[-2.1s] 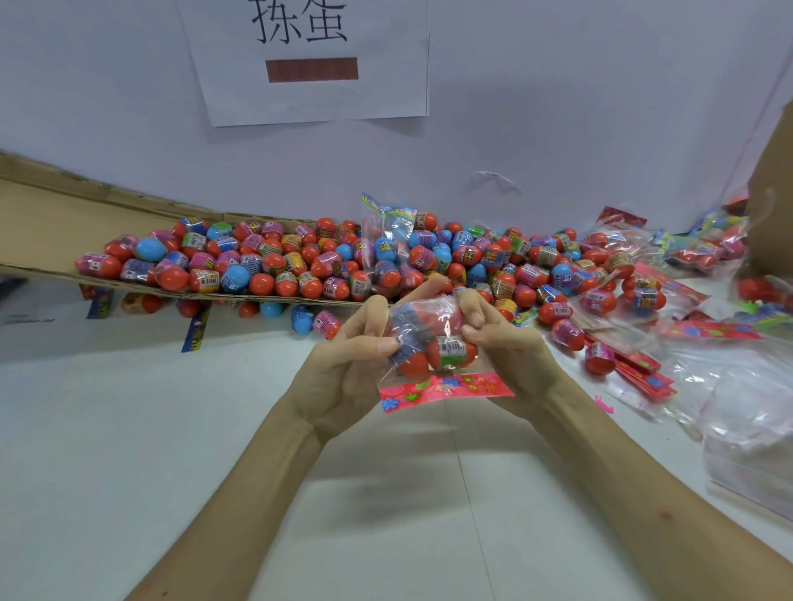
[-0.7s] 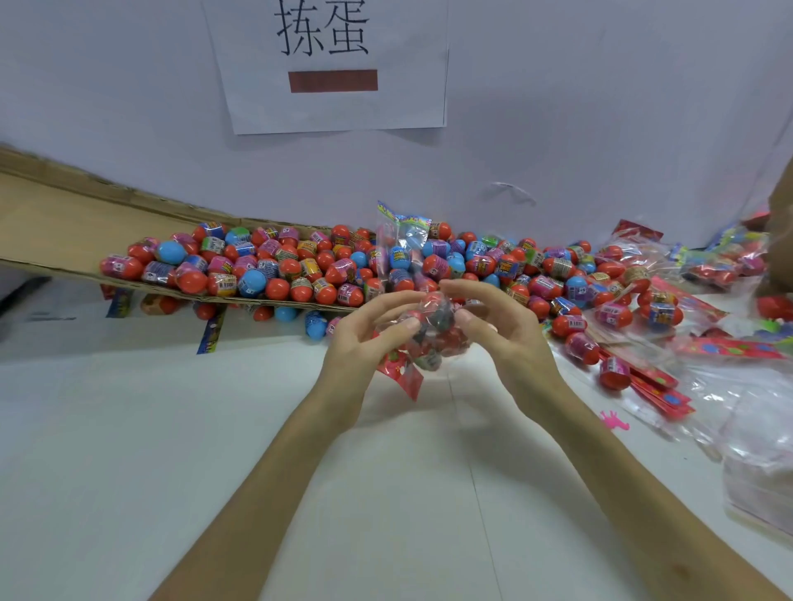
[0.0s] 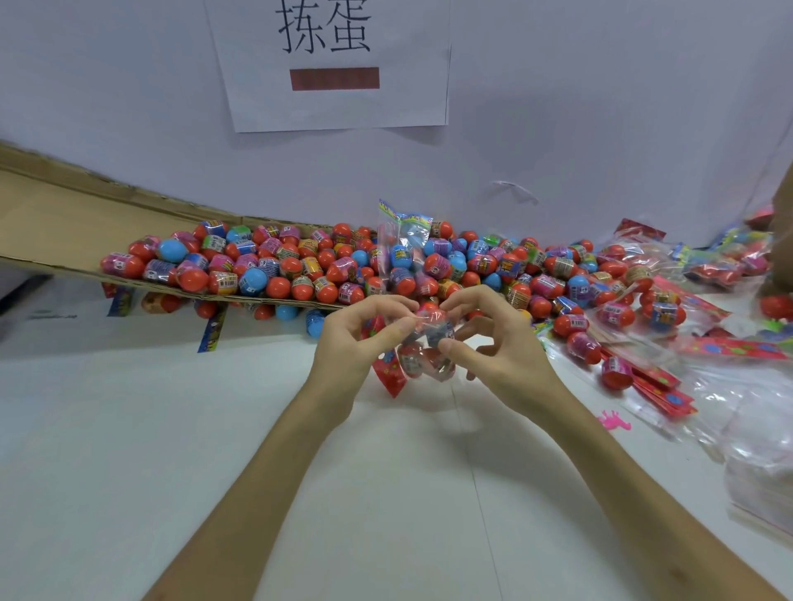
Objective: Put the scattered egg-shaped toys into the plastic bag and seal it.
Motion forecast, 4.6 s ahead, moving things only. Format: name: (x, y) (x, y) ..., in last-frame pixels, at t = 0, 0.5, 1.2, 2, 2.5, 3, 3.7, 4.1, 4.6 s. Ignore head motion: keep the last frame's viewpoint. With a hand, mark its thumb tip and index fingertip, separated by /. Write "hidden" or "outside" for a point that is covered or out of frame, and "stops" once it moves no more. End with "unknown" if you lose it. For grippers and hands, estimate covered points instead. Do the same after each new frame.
clear bag of toy eggs with red header: (416, 349) (412, 361) (402, 382) (403, 390) (406, 408) (403, 402) (424, 361) (426, 368) (427, 377)
left hand: (412, 319)/(418, 323) (426, 330)/(427, 333) (431, 354)/(435, 365) (434, 369)/(429, 367) (441, 384)/(441, 383) (426, 365)/(433, 374) (427, 343)/(409, 296) (427, 332)/(429, 311) (425, 330)/(433, 312)
right hand: (437, 341)/(442, 310) (432, 361)/(420, 338) (441, 355)/(434, 365) (444, 343)/(429, 340) (435, 363)/(433, 367) (433, 360)/(431, 367) (423, 337)/(452, 327) (439, 329)/(442, 337) (453, 312)/(450, 340)

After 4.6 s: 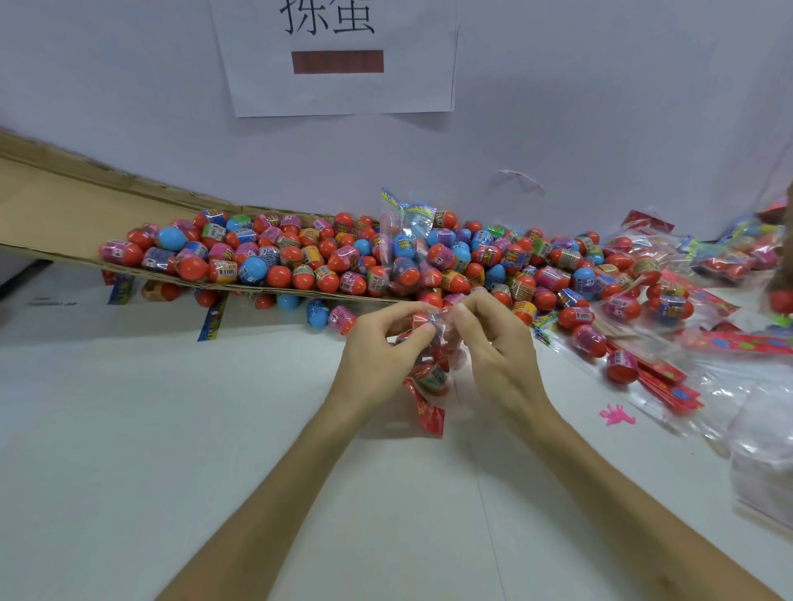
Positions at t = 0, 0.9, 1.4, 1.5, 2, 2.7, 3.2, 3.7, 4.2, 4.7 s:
clear bag of toy eggs with red header: (429, 368) (430, 378) (432, 386) (430, 385) (423, 369) (428, 352) (421, 335) (417, 333) (416, 333) (421, 326)
left hand: (427, 321)/(435, 302) (432, 330)/(438, 331) (431, 325)/(443, 320) (425, 328)/(438, 323) (419, 335)/(424, 316) (424, 306)/(419, 314) (393, 295)/(416, 301) (388, 285)/(411, 295) (385, 296)/(414, 294) (378, 290)/(407, 285)
right hand: (457, 303)/(453, 331) (449, 305)/(446, 343) (433, 315)/(432, 346) (419, 333)/(428, 356) (421, 343)/(412, 336) (427, 339)/(420, 308) (458, 312)/(453, 305) (451, 326)/(444, 321) (458, 325)/(449, 319) (455, 309)/(451, 320)

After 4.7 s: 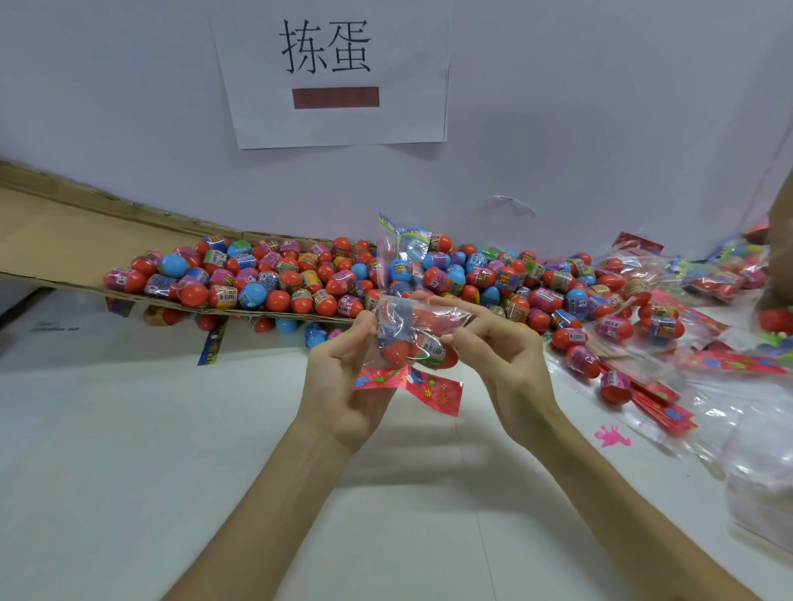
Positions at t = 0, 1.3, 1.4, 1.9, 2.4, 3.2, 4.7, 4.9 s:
clear bag of toy eggs with red header: (416, 349) (423, 348) (424, 349) (421, 351) (447, 360) (454, 358) (476, 357) (465, 363)
left hand: (374, 315)/(403, 309) (397, 330)/(386, 314) (400, 332)/(387, 318) (393, 334)/(384, 316) (414, 358)/(410, 324) (420, 332)/(423, 329) (470, 385)/(457, 336) (461, 365)/(459, 349)
right hand: (449, 333)/(446, 344) (432, 330)/(430, 319) (436, 331)/(437, 319) (448, 339)/(433, 328) (471, 326)/(465, 321) (453, 328)/(455, 322) (494, 318)/(499, 314) (483, 322)/(491, 314)

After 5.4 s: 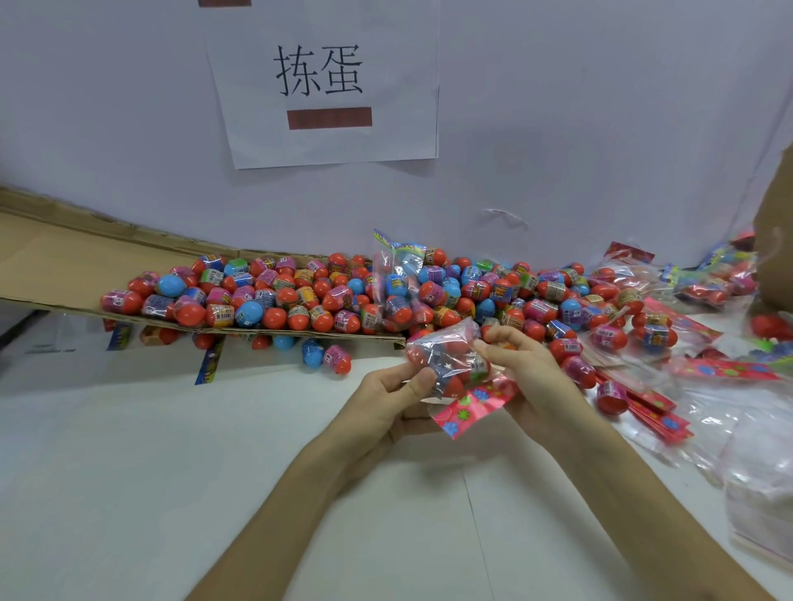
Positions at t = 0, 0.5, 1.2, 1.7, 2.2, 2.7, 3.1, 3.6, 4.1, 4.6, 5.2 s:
clear bag of toy eggs with red header: (458, 374) (447, 319) (417, 372) (416, 331) (428, 334) (425, 337) (453, 385) (589, 322) (734, 256) stops
clear bag with blue and yellow header: (399, 266) (399, 266) (399, 266) (399, 266) (399, 266) (399, 266) (399, 266) (399, 266) (399, 266) (389, 265) (402, 233)
left hand: (434, 368)/(454, 364) (396, 345)/(399, 352) (406, 341)/(430, 359) (414, 346)/(410, 335) (411, 344)/(414, 334) (407, 349)/(400, 325) (382, 332)/(392, 320) (366, 337)/(388, 333) (373, 349)/(398, 350) (386, 355)/(407, 363) (372, 324)/(389, 329)
right hand: (470, 348)/(478, 339) (479, 328)/(483, 316) (455, 384)/(433, 377) (445, 337)/(430, 344) (449, 336)/(437, 347) (448, 345)/(466, 331) (465, 359)/(464, 366) (565, 309)/(551, 294) (490, 307)/(481, 302) (381, 266)/(401, 274) (408, 208)/(398, 220)

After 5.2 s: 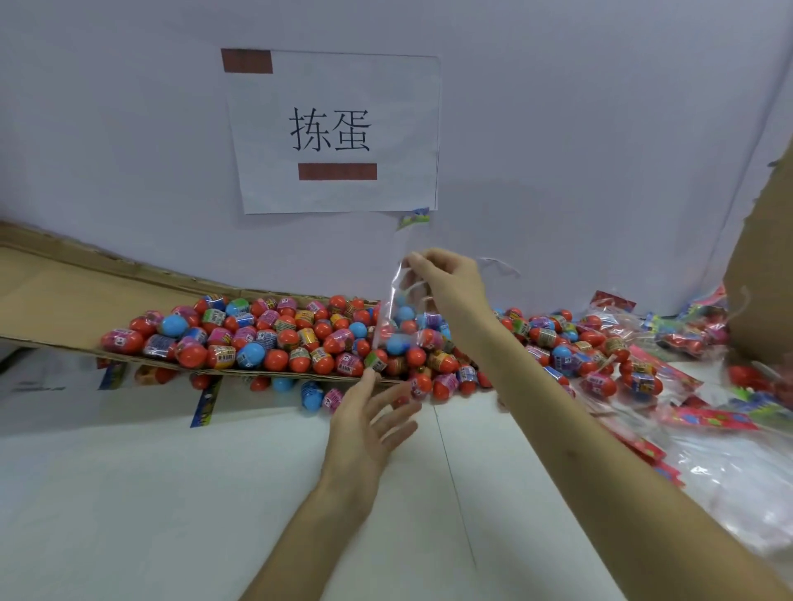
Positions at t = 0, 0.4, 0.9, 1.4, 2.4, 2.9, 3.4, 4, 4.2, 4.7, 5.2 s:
clear bag with blue and yellow header: (406, 283) (431, 361) (409, 369) (413, 361) (368, 371) (352, 371) (341, 371) (352, 381) (348, 380) (309, 357) (295, 354)
red toy egg with blue label: hidden hidden hidden hidden (399, 432) (419, 417) (400, 412) (395, 396) (377, 376) (327, 352) (308, 347)
blue toy egg with yellow-green label: hidden hidden hidden hidden (284, 528) (284, 528) (284, 528) (284, 528) (284, 528) (284, 528) (312, 538)
left hand: (376, 370)/(390, 373) (422, 400)/(427, 394) (398, 392)/(403, 400) (394, 385)/(395, 391) (368, 385)/(387, 375) (358, 382)/(374, 374) (357, 380)/(377, 370) (386, 383)/(412, 380) (388, 384)/(403, 374) (340, 363)/(352, 356) (322, 356)/(331, 345)
right hand: (411, 259)/(402, 270) (455, 356)/(446, 372) (429, 396)/(434, 415) (439, 385)/(437, 395) (431, 395)/(425, 368) (410, 424)/(397, 410) (398, 422)/(398, 400) (408, 413)/(400, 405) (405, 420)/(386, 391) (334, 524)/(311, 478) (315, 533)/(298, 509)

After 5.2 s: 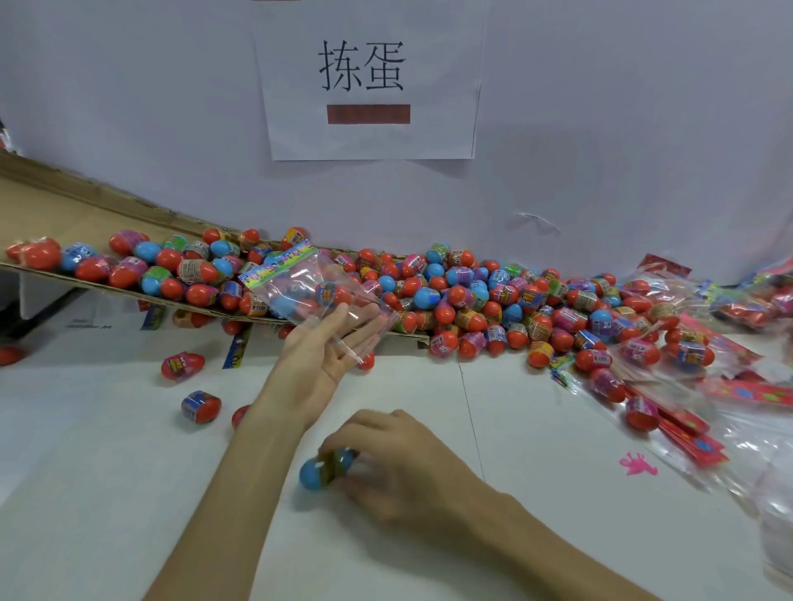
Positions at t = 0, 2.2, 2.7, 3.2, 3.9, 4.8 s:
clear bag with blue and yellow header: (320, 301) hidden hidden (374, 326) (378, 328) (361, 321)
red toy egg with blue label: (333, 296) hidden hidden (392, 334) (397, 336) (384, 331)
blue toy egg with yellow-green label: (327, 467) hidden hidden (353, 343) (358, 340) (350, 335)
red toy egg with pink label: (182, 366) (182, 366) (176, 380) (416, 161) (473, 162) (439, 344)
red toy egg with purple-pink label: (242, 416) hidden hidden hidden (483, 217) hidden
right hand: (335, 472)/(320, 448) (167, 413)/(181, 334) (173, 406)/(157, 385) (397, 169)/(398, 163) (450, 162)/(458, 156) (430, 361)/(444, 339)

